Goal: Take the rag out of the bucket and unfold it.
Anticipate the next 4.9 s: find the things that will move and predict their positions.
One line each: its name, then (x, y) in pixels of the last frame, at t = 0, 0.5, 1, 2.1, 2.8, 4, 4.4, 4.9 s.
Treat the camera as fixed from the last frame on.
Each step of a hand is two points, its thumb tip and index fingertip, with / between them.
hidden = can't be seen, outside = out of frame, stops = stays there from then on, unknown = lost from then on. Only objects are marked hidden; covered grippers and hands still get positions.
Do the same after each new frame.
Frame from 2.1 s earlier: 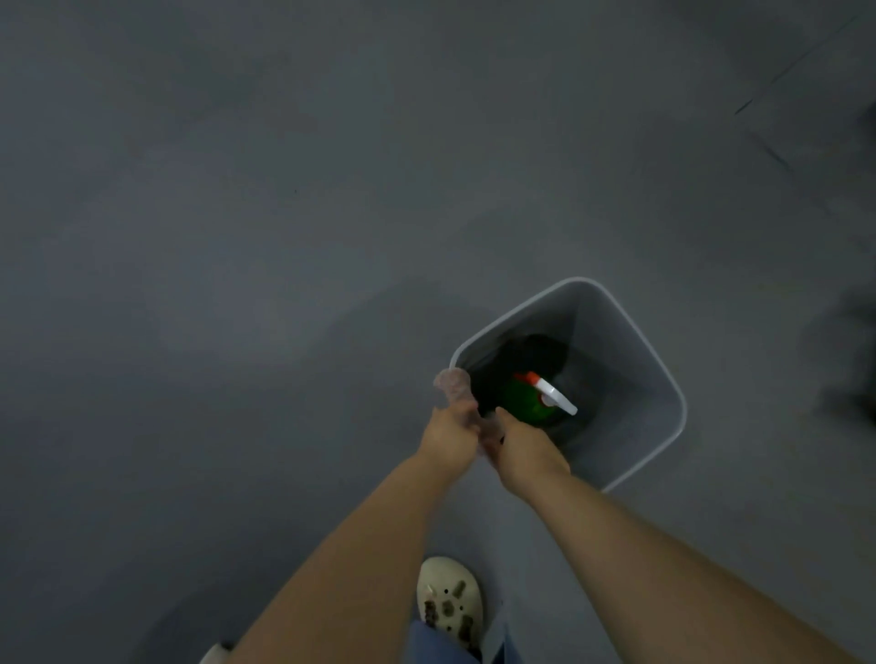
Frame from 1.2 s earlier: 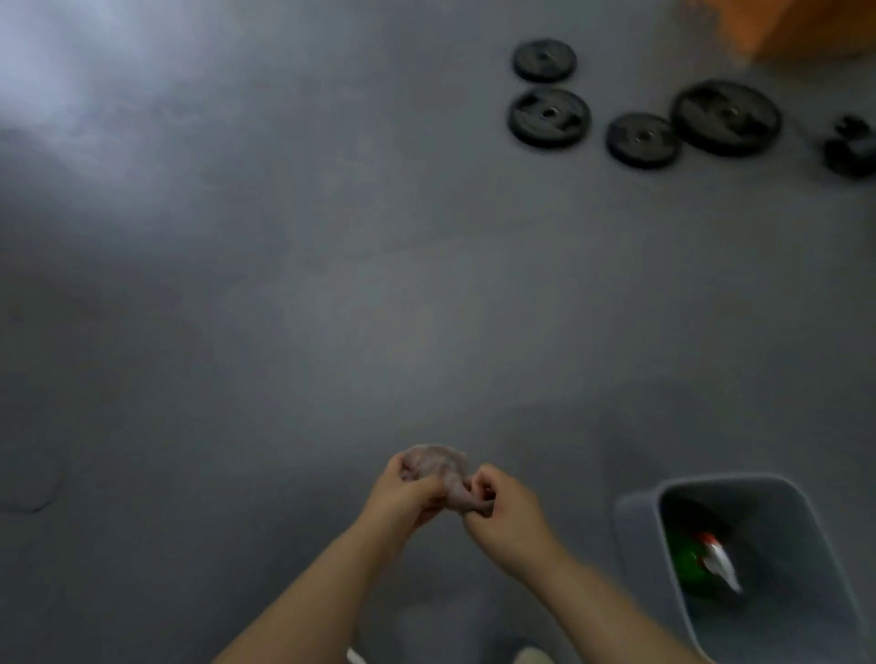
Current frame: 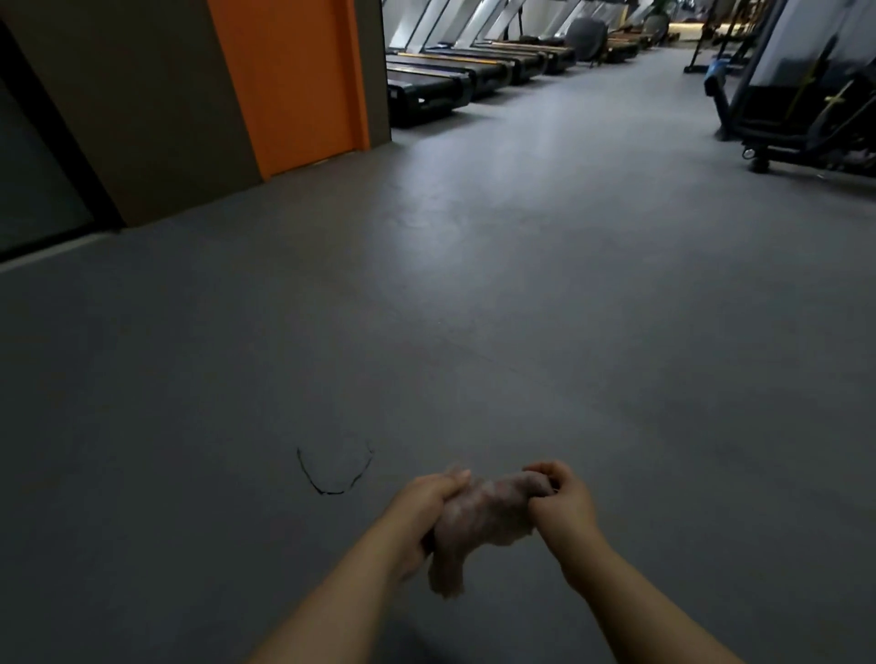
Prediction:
pinkish-brown rag: (479, 518) (476, 573) (488, 607) (323, 361) (337, 321) (311, 248) (326, 273) (337, 333)
left hand: (470, 476)/(481, 488) (447, 516)/(465, 515) (429, 532)/(423, 528) (306, 356)/(318, 312) (328, 295)/(337, 277) (306, 238)/(325, 221) (319, 262)/(339, 242) (325, 320)/(343, 316)
right hand: (538, 509)/(519, 480) (512, 556)/(511, 550) (547, 567)/(538, 556) (369, 375)/(364, 362) (375, 324)/(348, 336) (324, 256)/(315, 268) (340, 272)/(333, 272) (353, 339)/(358, 337)

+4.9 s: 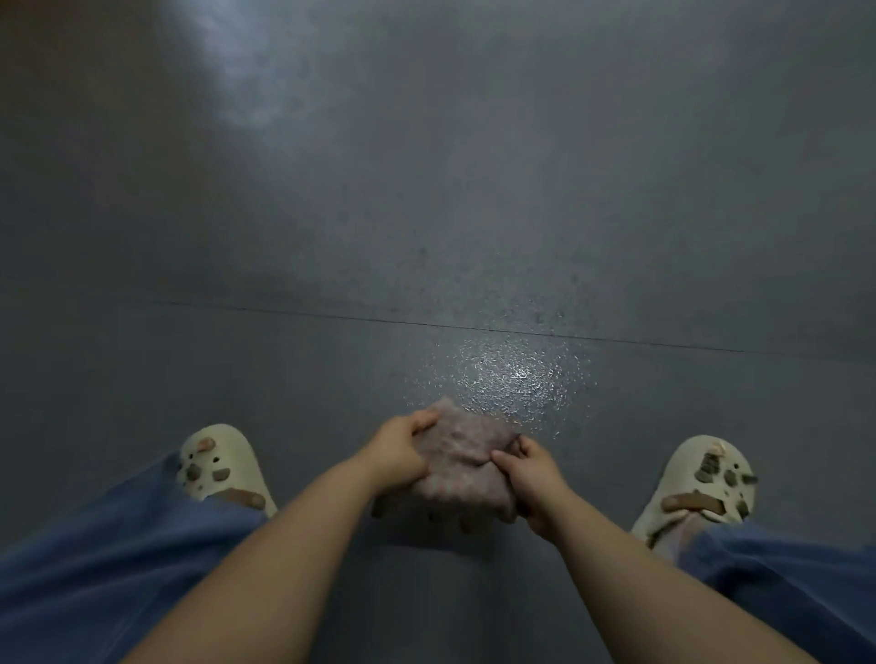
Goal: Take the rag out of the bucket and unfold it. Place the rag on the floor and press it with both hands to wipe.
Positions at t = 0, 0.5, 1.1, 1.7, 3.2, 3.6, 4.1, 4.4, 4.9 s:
pinkish-brown rag: (458, 463) (440, 355) (440, 361) (447, 303) (386, 281) (353, 305) (336, 306) (354, 308) (383, 281)
left hand: (436, 462)/(438, 417) (420, 383)/(394, 331) (466, 367)/(486, 338) (457, 296)/(457, 278) (382, 283)/(376, 261) (323, 329)/(327, 286) (300, 324)/(314, 272) (331, 323)/(351, 286) (386, 298)/(404, 281)
right hand: (490, 454)/(487, 437) (515, 345)/(532, 343) (444, 403)/(454, 389) (441, 302)/(465, 289) (374, 300)/(386, 288) (369, 362)/(382, 350) (354, 324)/(369, 320) (380, 328)/(385, 321) (386, 289)/(417, 295)

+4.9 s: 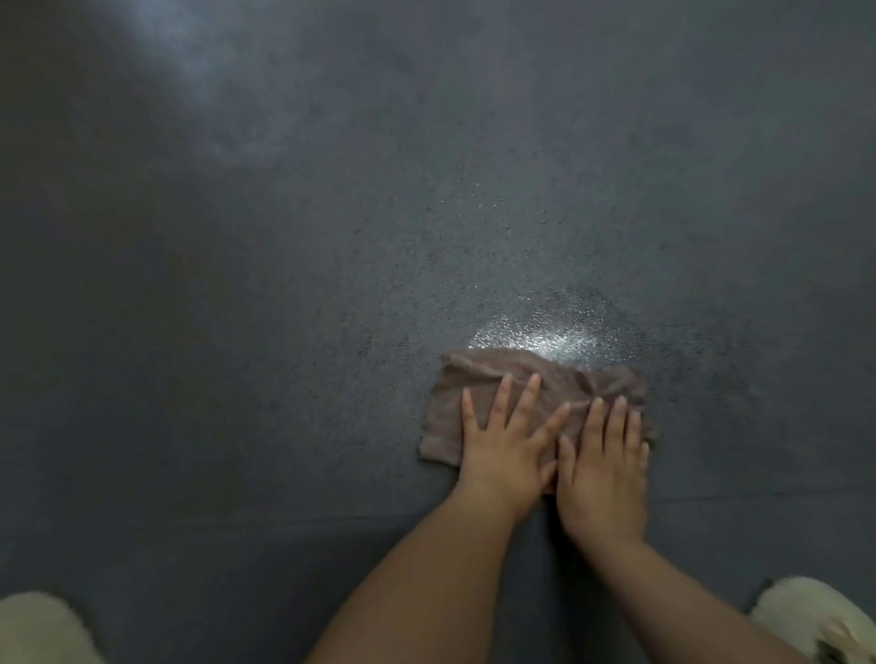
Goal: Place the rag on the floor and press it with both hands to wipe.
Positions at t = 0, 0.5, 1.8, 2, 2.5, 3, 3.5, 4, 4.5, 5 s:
pinkish-brown rag: (537, 411) (462, 271) (206, 365) (262, 348) (345, 269) (327, 165) (8, 176) outside outside (123, 236)
left hand: (561, 452)/(573, 408) (471, 285)/(473, 240) (178, 375)/(181, 284) (234, 385)/(259, 309) (348, 282)/(361, 248) (314, 179)/(322, 147) (25, 208)/outside (33, 206)/(22, 174) outside (153, 185)/(148, 187)
right hand: (559, 438)/(589, 419) (481, 271)/(514, 233) (238, 383)/(264, 347) (299, 364)/(313, 312) (349, 286)/(396, 276) (334, 177)/(364, 140) (50, 199)/(45, 159) (19, 217)/(37, 181) (5, 197)/(21, 168) (150, 185)/(193, 189)

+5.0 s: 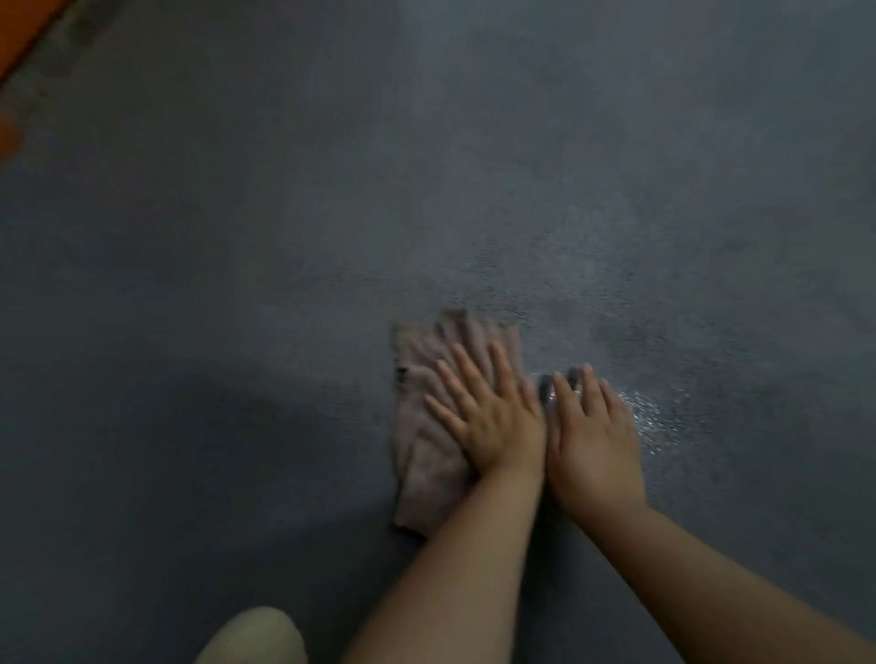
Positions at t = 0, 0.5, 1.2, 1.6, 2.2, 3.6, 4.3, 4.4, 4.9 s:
pinkish-brown rag: (452, 413) (495, 428) (662, 418) (745, 429) (582, 344) (865, 457) (875, 456) outside (875, 547)
left hand: (521, 379)/(484, 348) (485, 440)/(472, 380) (679, 438)/(671, 370) (609, 446)/(591, 349) (455, 419)/(388, 314) (650, 502)/(628, 404) (724, 553)/(730, 427) (713, 553)/(726, 430) (693, 584)/(697, 474)
right hand: (547, 408)/(555, 389) (482, 420)/(475, 376) (682, 387)/(672, 341) (742, 389)/(785, 362) (535, 307)/(540, 267) (853, 420)/outside (855, 435)/(860, 394) outside (802, 502)/(820, 461)

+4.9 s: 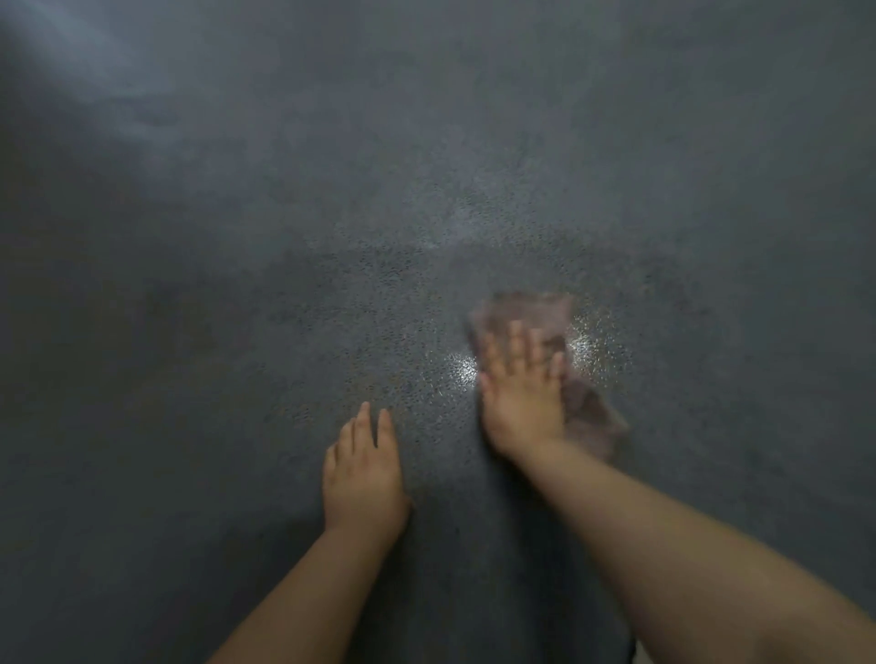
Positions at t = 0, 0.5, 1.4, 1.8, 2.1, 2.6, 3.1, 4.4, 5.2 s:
pinkish-brown rag: (542, 372) (501, 339) (681, 274) (575, 383) (678, 342) (776, 364) outside (732, 309) (872, 250)
left hand: (412, 481)/(378, 393) (472, 459)/(451, 364) (507, 471)/(477, 369) (509, 470)/(475, 373) (589, 472)/(555, 382) (842, 516)/(771, 383) outside (743, 345)/(678, 303) (798, 381)/(713, 300)
right hand: (480, 368)/(491, 328) (478, 346)/(469, 306) (661, 274)/(662, 238) (543, 427)/(522, 392) (662, 346)/(651, 300) (764, 419)/(731, 384) outside (743, 275)/(733, 261) (853, 223)/(855, 192)

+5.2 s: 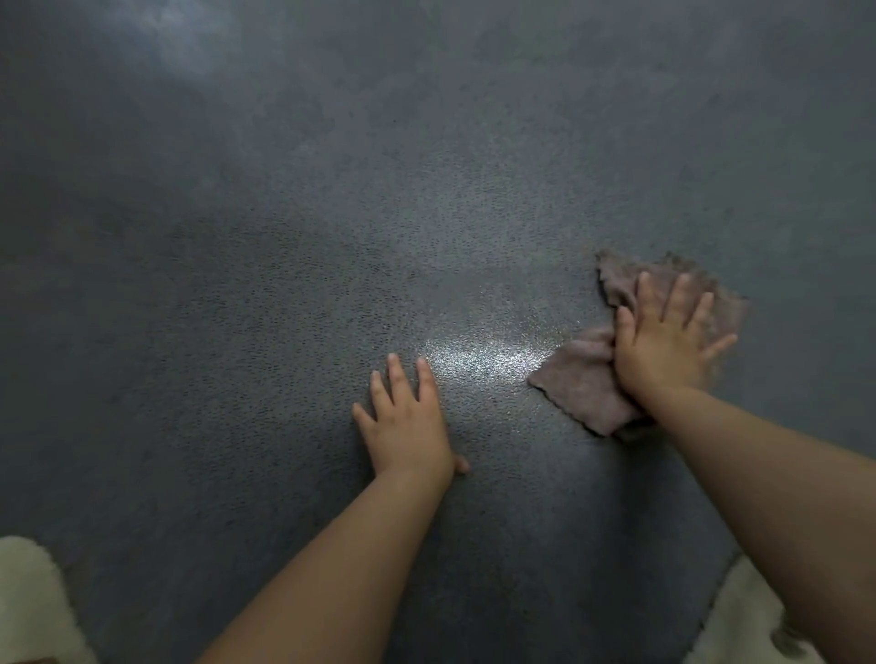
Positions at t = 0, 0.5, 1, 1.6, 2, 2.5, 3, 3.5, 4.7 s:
pinkish-brown rag: (637, 345) (495, 405) (680, 436) (662, 485) (744, 452) (741, 379) outside outside (866, 581)
left hand: (466, 459)/(414, 349) (469, 465)/(419, 357) (545, 545)/(520, 414) (592, 547)/(552, 425) (659, 493)/(626, 381) (742, 523)/(716, 395) (772, 542)/(754, 409) (773, 546)/(754, 409) (627, 630)/(614, 493)
right hand: (622, 310)/(645, 276) (454, 423)/(446, 390) (647, 406)/(677, 367) (647, 474)/(629, 413) (712, 404)/(740, 363) (715, 351)/(711, 309) outside outside (843, 552)/outside

